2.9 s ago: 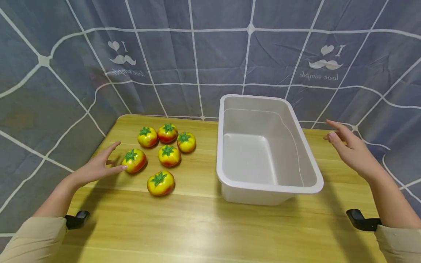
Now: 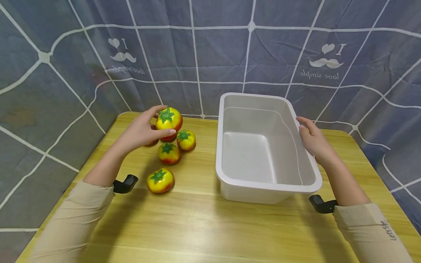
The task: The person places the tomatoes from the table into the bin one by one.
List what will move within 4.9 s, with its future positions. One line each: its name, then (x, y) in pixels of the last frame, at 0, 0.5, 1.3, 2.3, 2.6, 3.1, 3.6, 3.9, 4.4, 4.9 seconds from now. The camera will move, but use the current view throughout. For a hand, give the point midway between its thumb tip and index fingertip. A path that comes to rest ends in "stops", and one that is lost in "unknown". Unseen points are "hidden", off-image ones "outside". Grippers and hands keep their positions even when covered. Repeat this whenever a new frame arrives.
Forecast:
yellow-red toy tomato: (169, 121) (188, 117) (227, 122) (253, 138) stops
left hand: (168, 119) (187, 114) (227, 120) (231, 128) (216, 129) (173, 147) (160, 168) (157, 172) (158, 177) (161, 178)

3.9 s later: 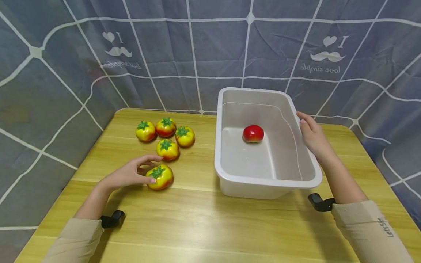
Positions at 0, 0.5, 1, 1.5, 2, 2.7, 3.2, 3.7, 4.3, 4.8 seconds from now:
yellow-red toy tomato: (160, 177) (159, 179) (160, 179) (167, 174) (176, 150) (187, 135) (204, 127) (217, 123) (225, 123) (236, 128)
left hand: (156, 170) (157, 175) (159, 175) (167, 169) (176, 145) (189, 128) (205, 121) (218, 117) (226, 116) (238, 124)

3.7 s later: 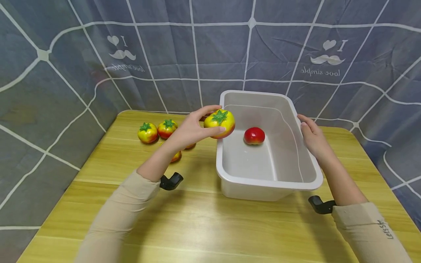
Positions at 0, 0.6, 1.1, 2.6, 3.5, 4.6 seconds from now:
yellow-red toy tomato: (220, 124) (228, 124) (238, 128) (252, 139) (241, 154) (241, 154)
left hand: (220, 118) (228, 117) (240, 125) (256, 128) (208, 114) (165, 147)

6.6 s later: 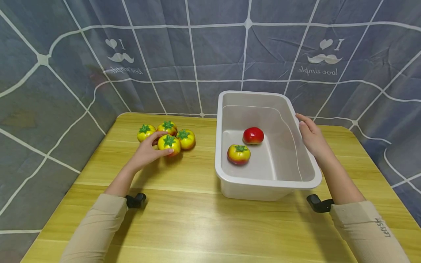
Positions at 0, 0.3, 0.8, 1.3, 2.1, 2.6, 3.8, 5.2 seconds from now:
yellow-red toy tomato: (169, 145) (171, 142) (180, 134) (193, 126) (212, 119) (226, 120) (261, 132) (236, 174)
left hand: (168, 141) (170, 137) (179, 129) (192, 120) (210, 113) (224, 115) (261, 128) (270, 133)

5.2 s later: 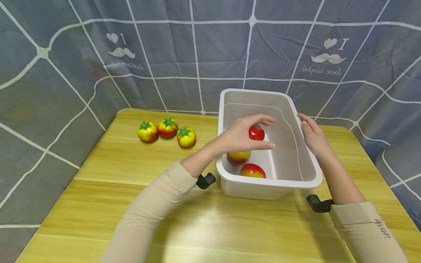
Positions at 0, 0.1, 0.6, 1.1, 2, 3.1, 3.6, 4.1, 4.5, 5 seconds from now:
yellow-red toy tomato: (148, 131) (148, 131) (148, 131) (148, 131) (148, 131) (149, 131) (149, 129) (148, 124) (150, 120) (161, 116)
left hand: (272, 133) (268, 131) (221, 115) (171, 113) (143, 118) (144, 124) (146, 124) (144, 118) (146, 113) (159, 109)

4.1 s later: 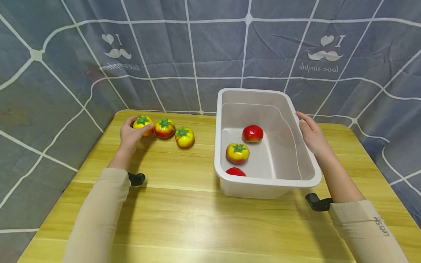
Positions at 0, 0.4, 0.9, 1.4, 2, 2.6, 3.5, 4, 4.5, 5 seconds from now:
yellow-red toy tomato: (143, 126) (145, 121) (155, 117) (172, 116) (192, 117) (209, 113) (230, 105) (234, 104) stops
left hand: (142, 119) (144, 114) (156, 110) (172, 109) (193, 111) (211, 106) (231, 99) (236, 99) (240, 99) (240, 100)

